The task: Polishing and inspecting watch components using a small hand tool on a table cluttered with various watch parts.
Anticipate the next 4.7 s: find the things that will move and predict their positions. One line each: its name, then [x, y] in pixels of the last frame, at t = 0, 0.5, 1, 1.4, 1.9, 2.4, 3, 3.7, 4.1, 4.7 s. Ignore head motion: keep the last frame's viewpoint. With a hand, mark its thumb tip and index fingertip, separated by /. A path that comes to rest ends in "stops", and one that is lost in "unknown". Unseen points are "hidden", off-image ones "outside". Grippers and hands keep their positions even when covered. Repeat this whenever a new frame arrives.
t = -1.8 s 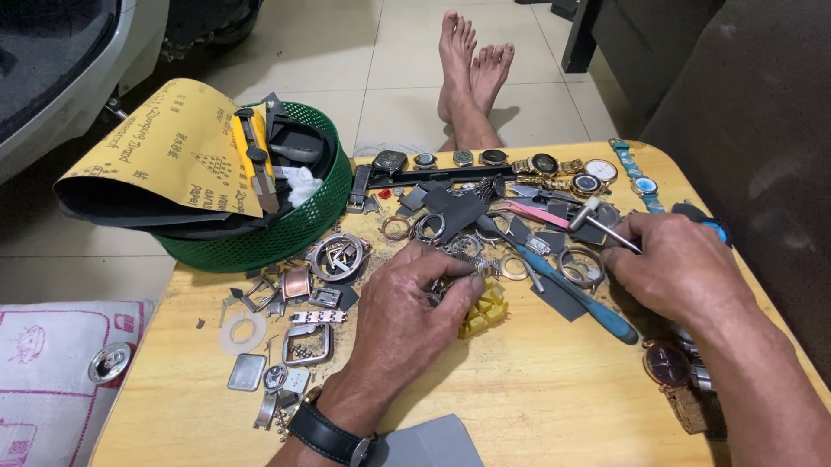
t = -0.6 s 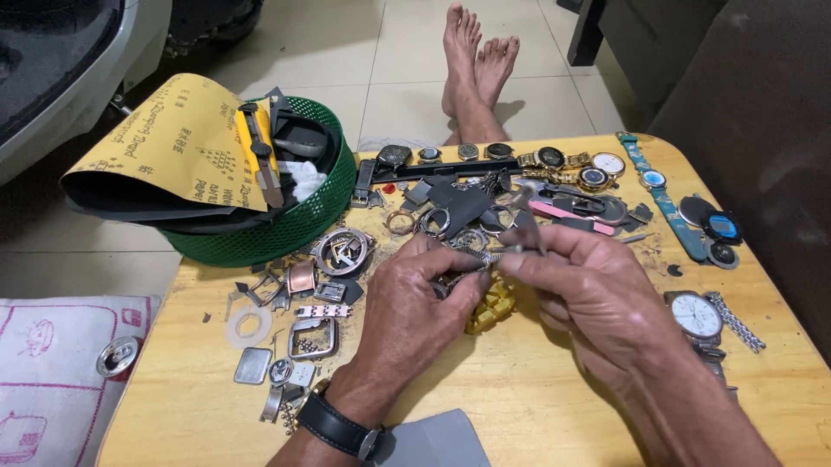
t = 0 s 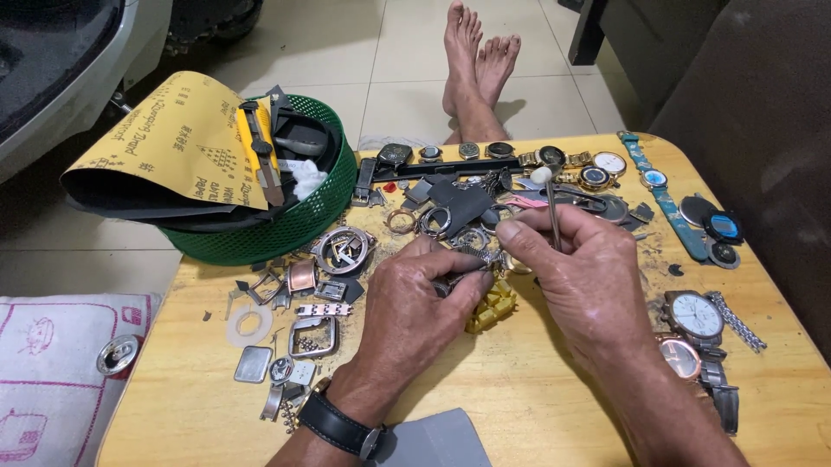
small white-tipped hammer: [553, 214] [552, 214] [552, 213] [554, 212] [553, 214] [520, 215] [533, 234] [551, 226] [544, 217] [533, 221]
right hand: [509, 239]/[512, 224] [507, 237]/[513, 226] [508, 237]/[512, 224] [509, 235]/[513, 224] [511, 237]/[515, 224] [499, 238]/[494, 221] [533, 248]/[525, 251] [550, 247]/[557, 227] [548, 243]/[546, 222] [541, 242]/[533, 230]

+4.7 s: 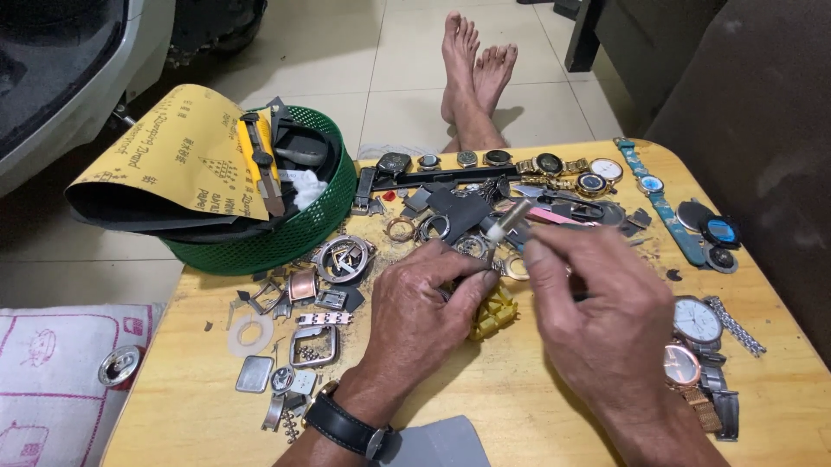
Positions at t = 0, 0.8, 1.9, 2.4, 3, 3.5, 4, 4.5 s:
small white-tipped hammer: [530, 228] [491, 253] [509, 233] [492, 250] [540, 233] [568, 218] [555, 233] [540, 235]
right hand: [539, 249]/[530, 237] [486, 261]/[491, 258] [504, 255]/[500, 240] [494, 265]/[483, 244] [545, 246]/[536, 247] [581, 234]/[563, 233] [560, 249]/[555, 251] [543, 254]/[535, 257]

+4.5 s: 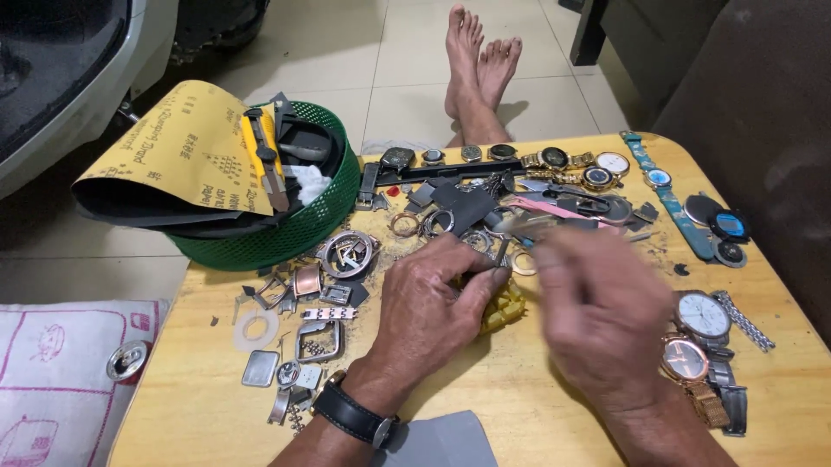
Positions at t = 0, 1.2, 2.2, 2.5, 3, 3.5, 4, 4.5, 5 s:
small white-tipped hammer: [545, 230] [552, 225] [517, 232] [495, 246] [531, 226] [541, 242] [509, 268] [538, 250] [541, 247]
left hand: [496, 278]/[495, 283] [494, 277]/[494, 284] [496, 281]/[491, 283] [483, 280]/[485, 282] [493, 289]/[496, 274] [486, 277]/[479, 227] [487, 283]/[488, 260] [472, 271]/[469, 277] [493, 290]/[496, 291]
right hand: [548, 249]/[540, 251] [556, 246]/[551, 252] [508, 242]/[513, 257] [489, 256]/[491, 260] [523, 237]/[526, 237] [532, 246]/[545, 233] [515, 284]/[504, 275] [528, 255]/[535, 253] [541, 262]/[543, 255]

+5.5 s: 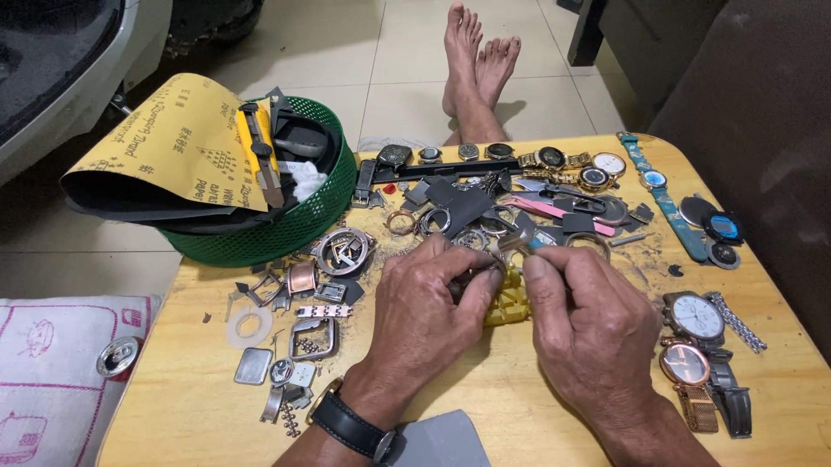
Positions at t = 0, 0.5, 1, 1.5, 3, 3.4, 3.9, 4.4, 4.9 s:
small white-tipped hammer: [527, 252] [523, 251] [525, 252] [528, 251] [520, 257] [511, 263] [531, 252] [516, 261] [521, 259]
silver metal watch band piece: hidden hidden hidden hidden hidden hidden [497, 258] [483, 255] [468, 253]
left hand: [492, 279]/[492, 277] [479, 280]/[480, 279] [480, 280]/[488, 267] [488, 279]/[487, 281] [481, 277]/[479, 281] [483, 279]/[476, 284] [481, 277]/[477, 283] [481, 279]/[481, 277] [473, 283]/[473, 282]

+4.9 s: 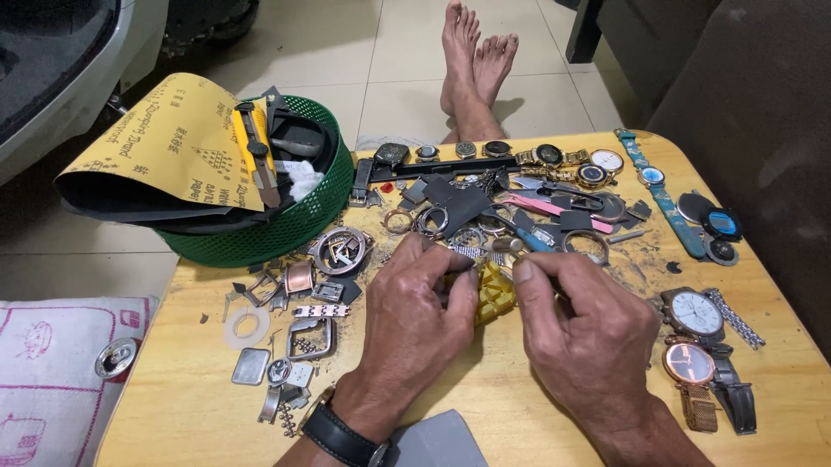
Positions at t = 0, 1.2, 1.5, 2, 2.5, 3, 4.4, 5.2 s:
small white-tipped hammer: [518, 257] [508, 256] [496, 265] [492, 267] [494, 265] [509, 259] [496, 266] [511, 258]
left hand: [470, 281]/[470, 280] [464, 282]/[464, 283] [465, 283]/[463, 277] [463, 285]/[460, 284] stops
right hand: [528, 271]/[526, 269] [524, 273]/[515, 273] [509, 279]/[507, 286] [505, 279]/[502, 282] [508, 279]/[507, 285] [518, 277]/[516, 275] [510, 277]/[502, 282] [523, 267]/[517, 277]

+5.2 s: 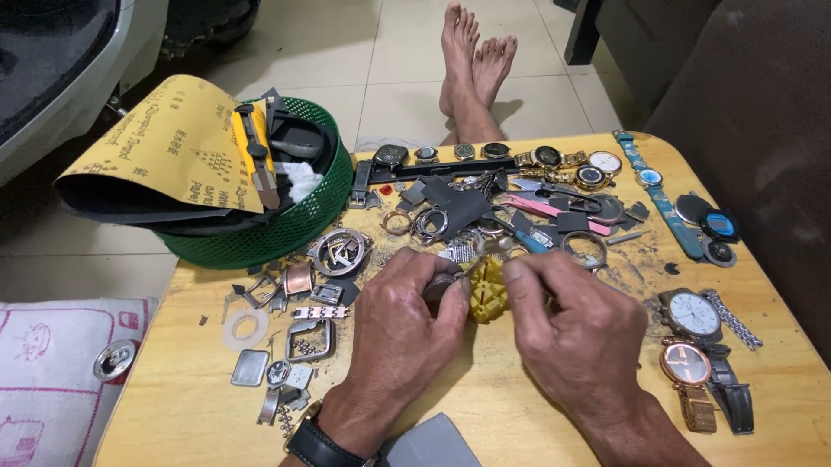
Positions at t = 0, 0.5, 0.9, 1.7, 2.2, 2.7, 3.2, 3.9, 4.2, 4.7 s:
small white-tipped hammer: [509, 259] [506, 255] [506, 255] [518, 259] [530, 236] [547, 256] [638, 200] [648, 197] [647, 235] hidden
yellow plastic band holder block: [487, 291] [490, 290] [484, 287] [484, 287] [482, 275] [498, 253] [579, 222] stops
thin metal pin punch: [462, 274] hidden hidden hidden hidden hidden [492, 287] stops
small metal link-band watch: [439, 287] [449, 280] [436, 262] [407, 234] [383, 253] [383, 253] [383, 253] hidden hidden hidden
rose-gold mesh-strap watch: [686, 363] [686, 363] [686, 363] [686, 363] [686, 363] [686, 363] [697, 361] [713, 359] [713, 359] hidden
left hand: [458, 290]/[455, 282] [471, 276]/[466, 266] [431, 230]/[445, 257] [410, 250]/[408, 199] [495, 296]/[472, 241] [514, 288]/[496, 217] [477, 253]/[471, 216] [458, 233]/[460, 202] [464, 212]/[465, 179] [462, 231]/[453, 187]
right hand: [521, 269]/[515, 278] [520, 268]/[517, 271] [519, 267]/[515, 269] [518, 263]/[521, 258] [554, 264]/[538, 250] [517, 258]/[549, 236] [600, 214]/[625, 238] [678, 217]/[680, 182] [690, 218]/[691, 200] [627, 186]/[631, 173]

